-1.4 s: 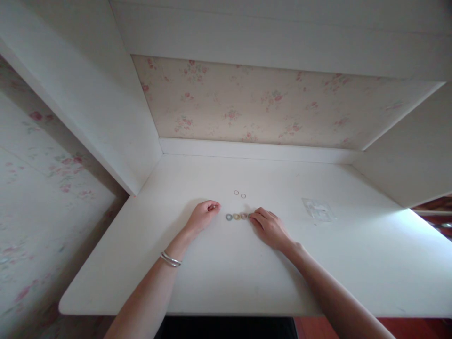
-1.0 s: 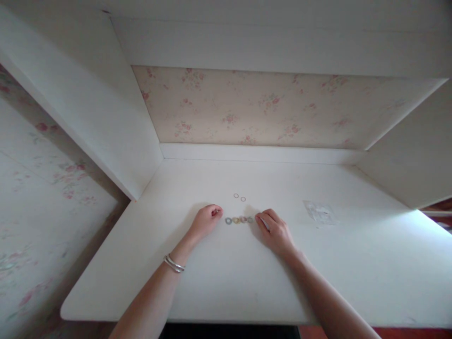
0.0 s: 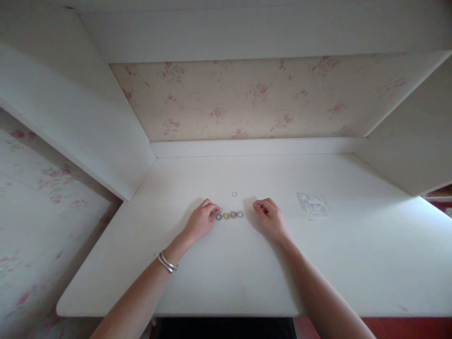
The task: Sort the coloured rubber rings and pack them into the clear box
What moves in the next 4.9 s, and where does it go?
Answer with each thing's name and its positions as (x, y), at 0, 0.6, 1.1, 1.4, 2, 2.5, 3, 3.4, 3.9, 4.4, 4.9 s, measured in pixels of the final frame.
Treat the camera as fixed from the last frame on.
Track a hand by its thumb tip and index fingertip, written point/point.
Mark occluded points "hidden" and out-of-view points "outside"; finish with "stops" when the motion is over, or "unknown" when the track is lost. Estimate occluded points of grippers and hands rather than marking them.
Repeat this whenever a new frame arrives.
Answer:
clear compartment box: (312, 205) (312, 205) (312, 205) (312, 205) (312, 205) (309, 202) (306, 199) (244, 187) (223, 189) stops
clear box lid: (312, 203) (312, 203) (312, 203) (312, 203) (312, 203) (309, 200) (306, 198) (244, 185) (223, 187) stops
grey rubber ring: (234, 194) (234, 194) (236, 198) (224, 208) (217, 217) hidden hidden hidden hidden hidden hidden
left hand: (219, 210)/(221, 213) (217, 219)/(220, 220) (209, 213)/(213, 210) (209, 212)/(212, 209) (208, 211)/(211, 209) (209, 211)/(211, 209) (207, 207)/(208, 205) (217, 207)/(212, 192) (222, 198)/(217, 179) (218, 197)/(216, 181) (218, 197)/(216, 181)
right hand: (256, 205)/(253, 207) (243, 202)/(238, 199) (237, 199)/(236, 203) (226, 208)/(224, 211) (221, 216)/(220, 220) (288, 207)/(293, 201) (298, 199)/(306, 192) (241, 189)/(245, 181) (220, 192)/(226, 184) (218, 194)/(223, 187) (218, 193)/(223, 188)

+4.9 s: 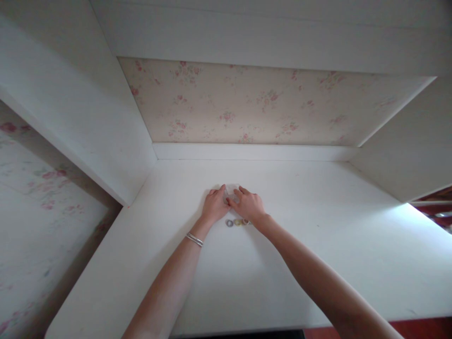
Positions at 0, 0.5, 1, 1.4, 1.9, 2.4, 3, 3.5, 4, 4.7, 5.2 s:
clear box lid: (232, 194) (230, 194) (256, 191) (263, 200) (268, 201) stops
grey rubber ring: hidden hidden hidden hidden hidden hidden (233, 222) (233, 214) (233, 197) hidden hidden
grey rubber ring: hidden hidden hidden hidden hidden hidden hidden hidden hidden (230, 223) (239, 199)
left hand: (227, 202)/(225, 186) (230, 203)/(226, 186) (236, 207)/(231, 189) (236, 212)/(232, 192) (234, 214)/(231, 194) (226, 216)/(227, 214) (232, 226)/(234, 226) (232, 217)/(233, 216) (232, 196)/(233, 196) (222, 218)/(226, 217) (230, 229)/(232, 225)
right hand: (229, 199)/(233, 193) (231, 198)/(233, 194) (266, 188)/(262, 192) (273, 199)/(270, 198) (277, 199)/(275, 195) (277, 197)/(276, 194) (276, 197)/(273, 195) (273, 198)/(268, 197) (238, 229)/(234, 227) (237, 227)/(232, 227) (242, 201)/(238, 199)

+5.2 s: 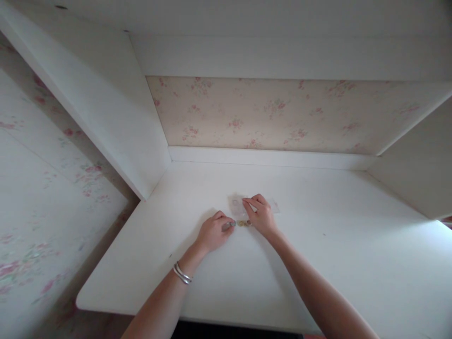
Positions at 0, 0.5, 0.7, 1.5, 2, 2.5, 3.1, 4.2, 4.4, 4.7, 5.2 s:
grey rubber ring: hidden (233, 222) (233, 223) (238, 199) hidden hidden hidden hidden hidden hidden hidden
grey rubber ring: hidden hidden hidden hidden (234, 223) (231, 223) (242, 212) hidden hidden hidden hidden
left hand: (233, 227)/(235, 224) (230, 225)/(234, 226) (231, 223)/(233, 224) (235, 202)/(235, 202) (226, 206)/(226, 203) (226, 216)/(228, 215) (230, 225)/(233, 223) (230, 225)/(230, 226) (229, 221)/(230, 223) (228, 219)/(229, 222) (233, 222)/(233, 224)
right hand: (245, 202)/(241, 201) (251, 198)/(248, 199) (254, 206)/(250, 206) (254, 210)/(250, 210) (239, 229)/(234, 224) (235, 226)/(234, 227) (246, 215)/(243, 214) (254, 210)/(251, 212) (248, 215)/(244, 216) (238, 227)/(235, 221) (238, 224)/(235, 224)

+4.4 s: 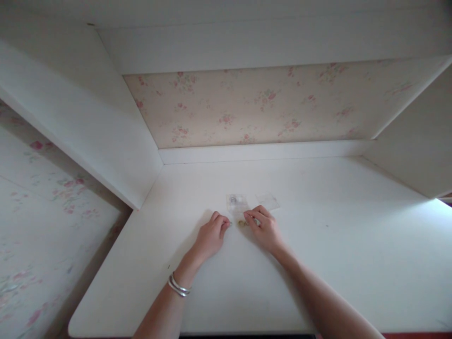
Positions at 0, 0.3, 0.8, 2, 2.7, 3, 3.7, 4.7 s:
grey rubber ring: hidden hidden hidden (238, 221) (235, 197) hidden hidden hidden
left hand: (228, 223)/(229, 225) (227, 221)/(228, 224) (231, 223)/(232, 226) (226, 201)/(226, 199) (225, 223)/(228, 223) (226, 224)/(230, 225) (243, 227)/(244, 228) (238, 223)/(241, 223)
right hand: (247, 215)/(243, 216) (238, 228)/(234, 222) (237, 226)/(234, 226) (242, 224)/(239, 225) (238, 196)/(235, 197) (249, 198)/(246, 198) (257, 206)/(253, 205) (252, 212)/(247, 211)

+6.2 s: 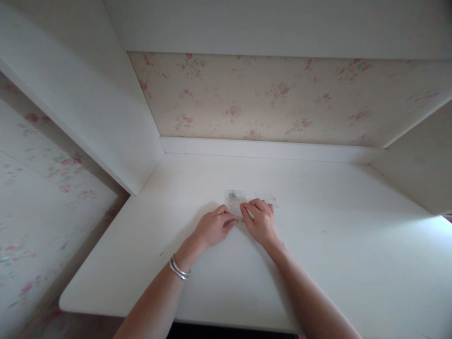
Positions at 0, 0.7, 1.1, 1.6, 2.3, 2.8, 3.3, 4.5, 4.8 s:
yellow rubber ring: (237, 220) (235, 218) (234, 203) hidden hidden hidden hidden hidden hidden
yellow rubber ring: hidden hidden (234, 223) (235, 220) (243, 200) hidden hidden hidden hidden
yellow rubber ring: hidden hidden hidden hidden (235, 224) (237, 227) (237, 205) (235, 206) hidden
left hand: (233, 222)/(236, 223) (234, 220)/(236, 223) (231, 203)/(232, 203) (226, 201)/(228, 202) (234, 219)/(235, 222) (235, 228)/(236, 231) (235, 207)/(235, 209) (232, 211)/(235, 209) (231, 212)/(235, 212)
right hand: (243, 208)/(240, 207) (249, 208)/(246, 208) (238, 228)/(236, 228) (239, 223)/(236, 225) (246, 203)/(244, 203) (251, 207)/(249, 208) (251, 213)/(248, 215) (248, 220)/(244, 223) (247, 220)/(244, 223)

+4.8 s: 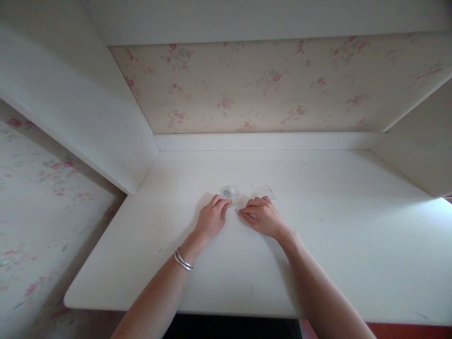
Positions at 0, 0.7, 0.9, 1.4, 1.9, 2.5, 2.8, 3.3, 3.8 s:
pink rubber ring: (238, 212) (238, 199) hidden hidden hidden hidden hidden hidden hidden
pink rubber ring: hidden hidden (242, 212) (242, 212) (238, 202) (234, 202) hidden hidden hidden
left hand: (227, 206)/(231, 206) (237, 213)/(239, 212) (242, 217)/(244, 215) (241, 216)/(244, 216) (236, 206)/(239, 204) (231, 205)/(234, 203) (230, 207)/(235, 205) (239, 217)/(243, 214) (238, 216)/(240, 216)
right hand: (242, 213)/(240, 217) (243, 202)/(239, 200) (245, 200)/(241, 198) (245, 201)/(242, 200) (248, 202)/(244, 203) (244, 215)/(241, 218) (243, 213)/(240, 215) (243, 201)/(240, 200) (249, 200)/(244, 201)

